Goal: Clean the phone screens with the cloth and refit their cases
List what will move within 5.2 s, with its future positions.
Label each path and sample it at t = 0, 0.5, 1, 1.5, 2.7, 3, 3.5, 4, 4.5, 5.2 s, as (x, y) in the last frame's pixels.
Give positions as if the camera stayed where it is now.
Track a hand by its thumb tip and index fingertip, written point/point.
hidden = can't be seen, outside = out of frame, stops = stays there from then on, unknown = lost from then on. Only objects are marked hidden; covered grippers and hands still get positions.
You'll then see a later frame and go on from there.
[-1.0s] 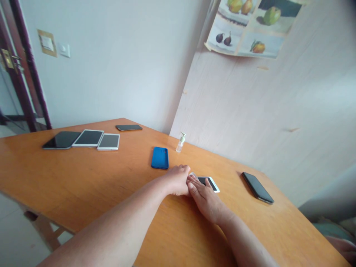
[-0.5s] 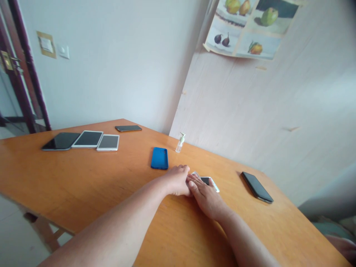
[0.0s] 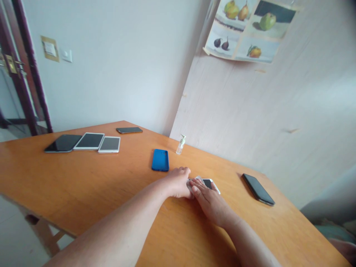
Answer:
small white cleaning cloth: (198, 180) (197, 182) (200, 185) (198, 188) (202, 180) (203, 182) (200, 182) (197, 182) (191, 181) (212, 177)
left hand: (194, 196)/(190, 177) (194, 198)/(190, 178) (194, 199)/(190, 183) (194, 200)/(190, 184) (201, 181)/(199, 186) (200, 183)/(198, 179) (192, 194)/(190, 182) (191, 194)/(191, 179) (190, 192)/(191, 174) (192, 196)/(191, 170)
right hand: (195, 189)/(190, 183) (197, 192)/(191, 184) (204, 199)/(195, 187) (204, 198)/(192, 194) (208, 179)/(204, 174) (209, 183)/(206, 183) (201, 191)/(196, 194) (199, 189)/(191, 185) (194, 188)/(186, 181) (210, 179)/(207, 176)

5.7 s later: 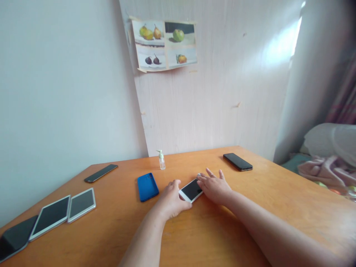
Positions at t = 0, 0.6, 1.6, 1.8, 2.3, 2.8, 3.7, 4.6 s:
small white cleaning cloth: (200, 177) (195, 186) (194, 193) (206, 183) (203, 184) (198, 185) (192, 180) (185, 194)
left hand: (190, 205)/(182, 183) (191, 205)/(185, 194) (190, 206)/(185, 195) (190, 206)/(186, 194) (190, 206)/(186, 195) (190, 205)/(186, 195) (191, 207)/(185, 194) (193, 206)/(181, 181)
right hand: (198, 183)/(195, 179) (198, 197)/(192, 193) (199, 200)/(197, 205) (207, 189)/(206, 191) (204, 192)/(203, 194) (200, 193)/(196, 193) (194, 189)/(189, 183) (192, 200)/(184, 200)

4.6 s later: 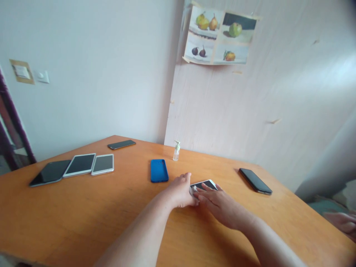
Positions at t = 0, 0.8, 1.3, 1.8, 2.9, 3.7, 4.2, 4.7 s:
small white cleaning cloth: (195, 190) (195, 191) (197, 188) (201, 192) (212, 182) (194, 182) (219, 186) (220, 188)
left hand: (199, 204)/(192, 176) (199, 206)/(193, 179) (199, 206)/(193, 181) (199, 207)/(194, 183) (200, 206)/(194, 185) (198, 202)/(193, 178) (199, 205)/(193, 189) (198, 204)/(194, 191)
right hand: (201, 198)/(192, 194) (198, 199)/(191, 197) (202, 197)/(196, 194) (206, 200)/(200, 196) (211, 190)/(209, 185) (197, 191)/(191, 184) (220, 191)/(218, 192) (220, 188)/(227, 201)

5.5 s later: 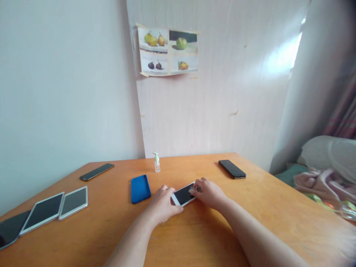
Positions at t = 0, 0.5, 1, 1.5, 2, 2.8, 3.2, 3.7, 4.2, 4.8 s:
white smartphone: (185, 195) (186, 189) stops
small white cleaning cloth: (196, 188) (202, 179) (198, 179) (196, 179) (197, 175) (185, 182) (189, 180) (183, 184) (177, 188) (181, 185)
left hand: (182, 209)/(177, 198) (182, 198)/(176, 195) (184, 196)/(178, 197) (184, 195)/(178, 198) (181, 190)/(176, 202) (181, 194)/(177, 202) stops
right hand: (195, 190)/(196, 189) (203, 180)/(203, 181) (197, 180)/(196, 181) (194, 180)/(195, 182) (198, 175)/(198, 178) (189, 182)/(189, 185) (192, 180)/(192, 183) (188, 184)/(187, 186) (184, 189)/(182, 190) (187, 186)/(185, 187)

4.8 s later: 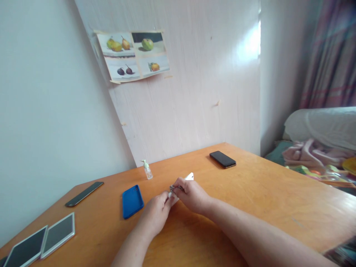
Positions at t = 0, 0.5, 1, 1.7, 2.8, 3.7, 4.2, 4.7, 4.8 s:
white smartphone: (180, 191) (181, 188) (179, 191) (177, 191) (178, 189) (181, 189) (186, 195) stops
small white cleaning cloth: (172, 188) (170, 192) (179, 181) (183, 179) (189, 178) (196, 171) (196, 175) (194, 181) (193, 181)
left hand: (173, 197)/(172, 205) (174, 196)/(173, 204) (172, 197)/(170, 206) (173, 197)/(170, 206) (173, 196)/(170, 206) (175, 198)/(172, 207) (178, 212)/(179, 204) stops
right hand: (177, 188)/(177, 190) (176, 191)/(174, 192) (182, 182)/(181, 183) (186, 181)/(187, 181) (189, 181)/(190, 181) (196, 168)/(197, 170) (195, 173)/(196, 174) (195, 180)/(192, 180) (195, 180)/(191, 180)

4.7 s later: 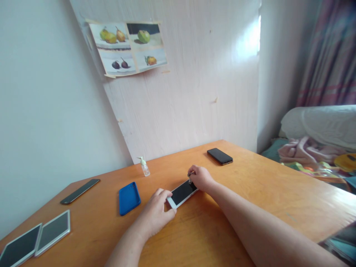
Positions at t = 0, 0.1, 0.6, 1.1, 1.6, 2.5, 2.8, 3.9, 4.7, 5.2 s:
white smartphone: (183, 193) (183, 193) (182, 194) (181, 195) (181, 196) (182, 195) (181, 196) (189, 198) (197, 231) (200, 231)
small white cleaning cloth: (191, 178) (191, 178) (186, 180) (189, 181) (191, 180) (170, 206) hidden hidden hidden hidden
left hand: (174, 210)/(175, 199) (174, 209)/(175, 199) (175, 210)/(169, 190) (178, 212)/(170, 198) (180, 213)/(170, 200) (178, 210)/(170, 198) (180, 212)/(171, 196) (188, 213)/(180, 196) (191, 258)/(181, 243) (189, 258)/(182, 245)
right hand: (192, 177)/(189, 176) (192, 177)/(189, 176) (190, 179)/(186, 180) (193, 180)/(189, 181) (191, 180)/(191, 181) (172, 206)/(167, 206) (182, 193)/(179, 189) (186, 203)/(181, 201) (202, 244)/(193, 225) (205, 254)/(195, 232)

